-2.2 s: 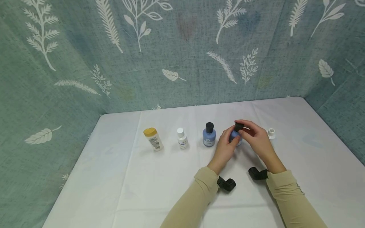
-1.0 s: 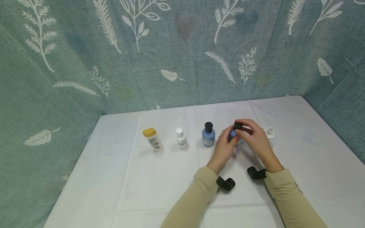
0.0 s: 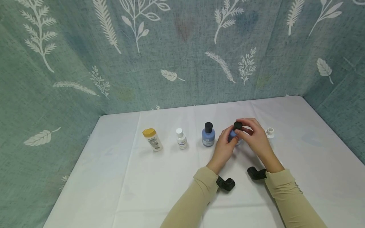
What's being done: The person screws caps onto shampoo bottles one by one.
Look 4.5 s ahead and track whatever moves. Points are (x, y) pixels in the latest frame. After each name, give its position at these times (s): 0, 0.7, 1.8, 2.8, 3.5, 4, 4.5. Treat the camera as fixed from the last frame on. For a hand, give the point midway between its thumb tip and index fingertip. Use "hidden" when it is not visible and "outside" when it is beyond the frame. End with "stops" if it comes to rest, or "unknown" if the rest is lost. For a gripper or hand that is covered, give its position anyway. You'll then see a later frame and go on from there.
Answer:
white bottle cap: (280, 164) (280, 164) (280, 164) (280, 164) (277, 163) (277, 160) (278, 146)
right hand: (229, 125) (230, 124) (252, 110) (276, 136) (264, 159) (265, 155) (267, 142)

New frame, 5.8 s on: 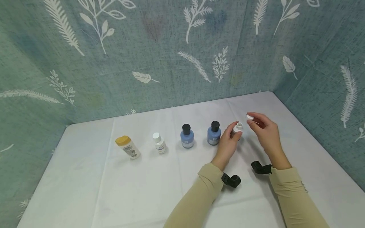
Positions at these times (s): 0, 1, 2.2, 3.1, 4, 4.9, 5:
white bottle cap: (250, 117) (239, 123) stops
right hand: (241, 116) (231, 122) stops

